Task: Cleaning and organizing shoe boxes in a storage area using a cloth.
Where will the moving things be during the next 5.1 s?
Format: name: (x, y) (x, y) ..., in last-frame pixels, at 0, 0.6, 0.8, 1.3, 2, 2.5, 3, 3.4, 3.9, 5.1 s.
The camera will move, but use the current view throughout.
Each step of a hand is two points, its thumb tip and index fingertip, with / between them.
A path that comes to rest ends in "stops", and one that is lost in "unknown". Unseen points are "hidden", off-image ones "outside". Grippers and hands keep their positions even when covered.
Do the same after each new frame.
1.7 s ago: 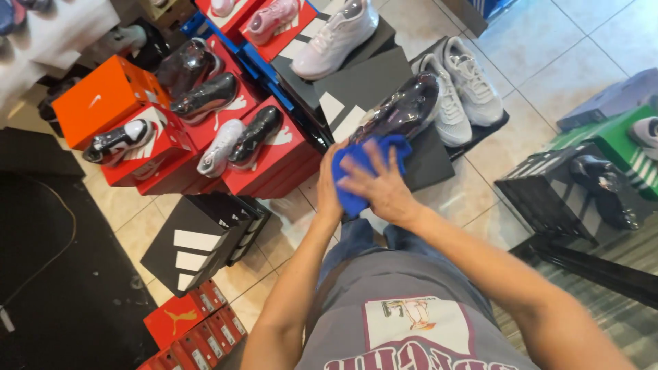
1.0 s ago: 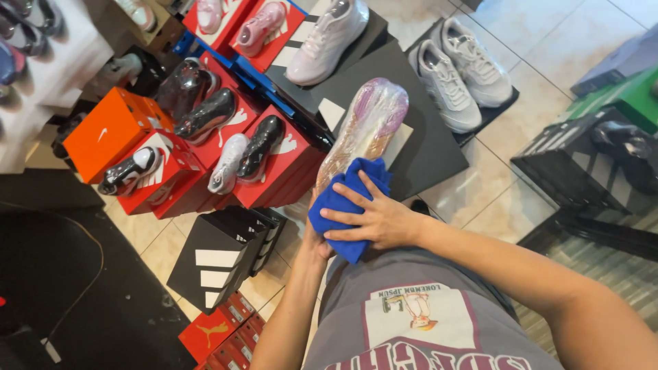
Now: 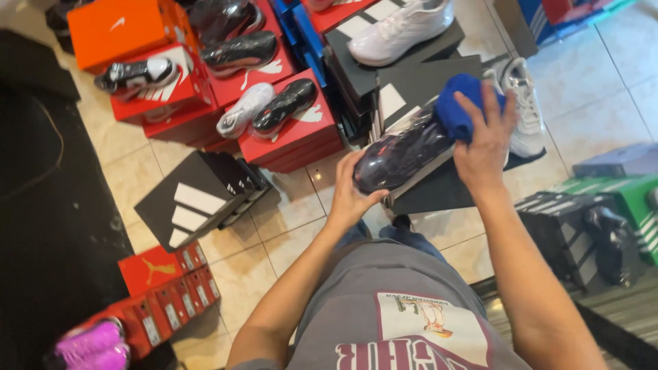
blue cleaning cloth: (468, 107) (487, 91) (359, 153) (412, 140) (436, 160) (435, 94) (404, 108) (337, 181) (393, 130) (413, 142)
dark purple plastic-wrapped sneaker: (416, 144) (404, 140) (392, 118) (232, 168) (163, 185) stops
black Adidas shoe box: (437, 134) (437, 134) (437, 134) (437, 134) (437, 134) (416, 98) (368, 140) (370, 146) (384, 145) (358, 168)
left hand: (388, 194)/(364, 152) (380, 184)/(368, 152) (343, 195)/(331, 168) (237, 213)/(242, 206) (212, 210)/(215, 206) (392, 163)/(363, 160) (325, 182)/(315, 169) (300, 183)/(310, 180) (354, 210)/(298, 156) (275, 182)/(294, 193)
right hand: (455, 143)/(446, 101) (466, 125)/(446, 85) (366, 189)/(331, 174) (418, 171)/(397, 133) (416, 188)/(405, 156) (405, 116)/(413, 73) (400, 147)/(390, 110) (344, 208)/(310, 183) (408, 177)/(396, 152) (405, 164)/(430, 143)

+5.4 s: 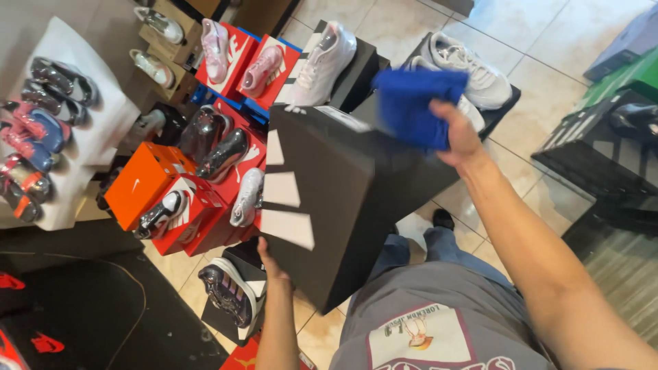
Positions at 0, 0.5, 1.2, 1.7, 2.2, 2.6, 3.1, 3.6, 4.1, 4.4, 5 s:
blue cleaning cloth: (419, 107) (408, 124) (392, 147) (435, 44) (355, 150) (349, 147) (364, 128) outside (392, 103) (408, 92) (421, 64)
black Adidas shoe box: (344, 200) (338, 185) (351, 131) (339, 145) (399, 121) (400, 115) (410, 118) (358, 112) (393, 115) (406, 92) (346, 203)
left hand: (257, 235)/(277, 228) (262, 222)/(282, 209) (317, 196)/(325, 198) (354, 221)/(307, 194) (399, 201)/(408, 198) (399, 200)/(403, 195) (405, 199)/(403, 193) (372, 194)/(334, 172) (324, 155)/(319, 159) (386, 153)/(367, 159) (353, 276)/(352, 269)
right hand: (438, 104)/(428, 89) (377, 125)/(373, 127) (408, 176)/(403, 154) (440, 49)/(434, 45) (367, 161)/(338, 153) (358, 166)/(333, 157) (359, 151)/(348, 134) outside (401, 138)/(369, 117) (406, 128)/(382, 97) (446, 78)/(434, 64)

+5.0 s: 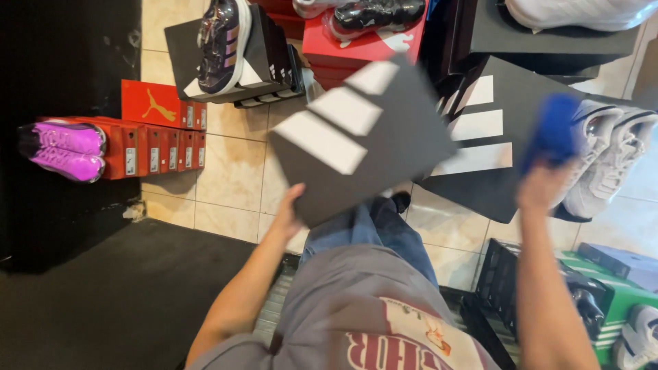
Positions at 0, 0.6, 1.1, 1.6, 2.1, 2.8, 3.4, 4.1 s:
blue cleaning cloth: (555, 134) (455, 135) (461, 153) (465, 167) (446, 147) (508, 147) (543, 200) (516, 106)
black Adidas shoe box: (362, 141) (318, 115) (356, 105) (360, 112) stops
black Adidas shoe box: (504, 139) (504, 139) (504, 139) (504, 139) (504, 139) (465, 150) (498, 154) (489, 138)
left hand: (300, 191)/(303, 185) (313, 141)/(285, 138) (348, 130)/(329, 117) (355, 158)/(353, 157) (417, 175)/(407, 155) (413, 185)/(402, 168) (496, 245)/(490, 203) (438, 177)/(433, 149)
right hand: (548, 165)/(561, 146) (435, 156)/(456, 125) (489, 256)/(498, 243) (435, 182)/(469, 160) (443, 166)/(438, 135) (483, 171)/(516, 142) (522, 190)/(532, 197) (482, 129)/(519, 101)

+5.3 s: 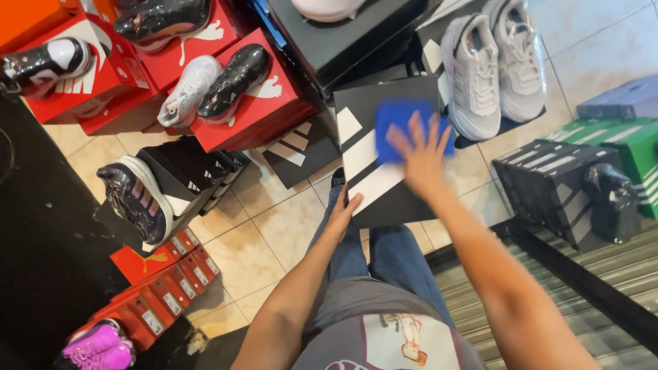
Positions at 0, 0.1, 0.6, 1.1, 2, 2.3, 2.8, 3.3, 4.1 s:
blue cleaning cloth: (411, 131) (424, 91) (463, 143) (443, 193) (424, 184) (364, 218) (380, 196) (454, 133) (295, 182)
black Adidas shoe box: (391, 152) (389, 147) (404, 151) (391, 167) (349, 188) (362, 184) (392, 181) (394, 187) (240, 216)
left hand: (362, 192)/(346, 185) (359, 194)/(347, 188) (371, 185)/(354, 172) (360, 194)/(337, 177) (297, 210)/(288, 202) (320, 209)/(310, 187) (362, 245)/(338, 236) (353, 229)/(362, 221) (221, 235)/(227, 242)
right hand: (402, 170)/(389, 135) (408, 132)/(408, 92) (446, 162)/(456, 150) (434, 181)/(435, 196) (424, 189)/(427, 196) (364, 241)/(346, 217) (396, 207)/(366, 199) (456, 148)/(458, 146) (293, 192)/(299, 182)

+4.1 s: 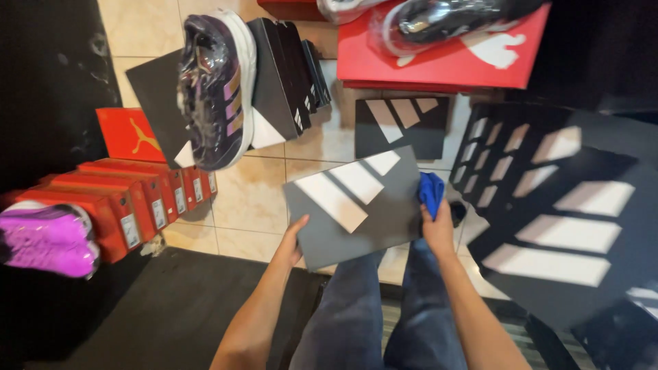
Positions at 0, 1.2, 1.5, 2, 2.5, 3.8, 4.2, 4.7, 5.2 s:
blue cleaning cloth: (431, 193) (583, 307) (592, 259) (576, 295) (577, 281) outside outside outside (583, 301)
black Adidas shoe box: (355, 208) (426, 137) stops
black Adidas shoe box: (576, 236) (576, 236) (573, 225) (573, 210) (556, 205) (572, 278) (586, 288) (490, 294) (422, 203)
left hand: (309, 212)/(300, 212) (469, 294)/(449, 241) (506, 274)/(498, 218) (535, 240)/(526, 212) (487, 225)/(457, 200) outside outside (389, 314)/(359, 261) (364, 205)/(348, 178)
right hand: (422, 205)/(435, 195) (545, 314)/(566, 293) (554, 254)/(577, 248) (545, 309)/(549, 290) (550, 302)/(553, 275) outside outside outside (587, 305)/(582, 298)

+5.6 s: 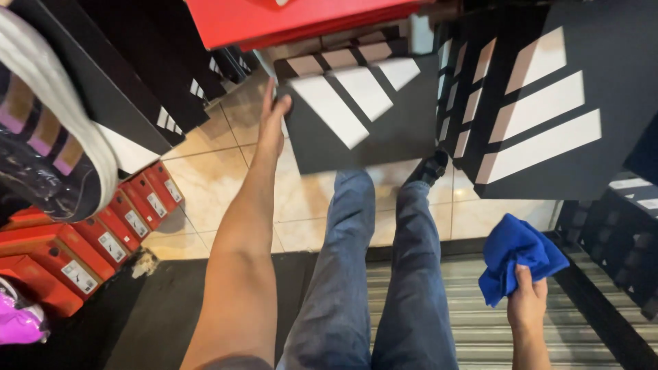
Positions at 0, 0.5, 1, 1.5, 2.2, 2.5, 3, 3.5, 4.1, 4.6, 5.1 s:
blue cleaning cloth: (519, 257) (588, 251) (590, 71) (591, 198) outside (543, 191) (572, 172) outside (578, 208) outside (514, 104)
black Adidas shoe box: (560, 108) (560, 108) (539, 108) (558, 144) (614, 138) (598, 139) (610, 103) (586, 132) (578, 154) (570, 187) (620, 197)
left hand: (293, 105)/(276, 84) (285, 129)/(263, 129) (469, 177)/(444, 148) (508, 231)/(482, 210) outside/(617, 261) (486, 194)/(480, 174) (512, 196)/(489, 170) (512, 193)/(476, 169) (531, 271)/(490, 211) (504, 256)/(516, 257) (528, 260)/(528, 262)
right hand: (523, 269)/(519, 262) (571, 266)/(574, 258) (535, 105)/(562, 49) (575, 214)/(614, 185) (637, 233)/(642, 220) (511, 214)/(515, 181) (549, 196)/(533, 162) outside (572, 190)/(561, 191) (652, 204)/outside (506, 131)/(533, 92)

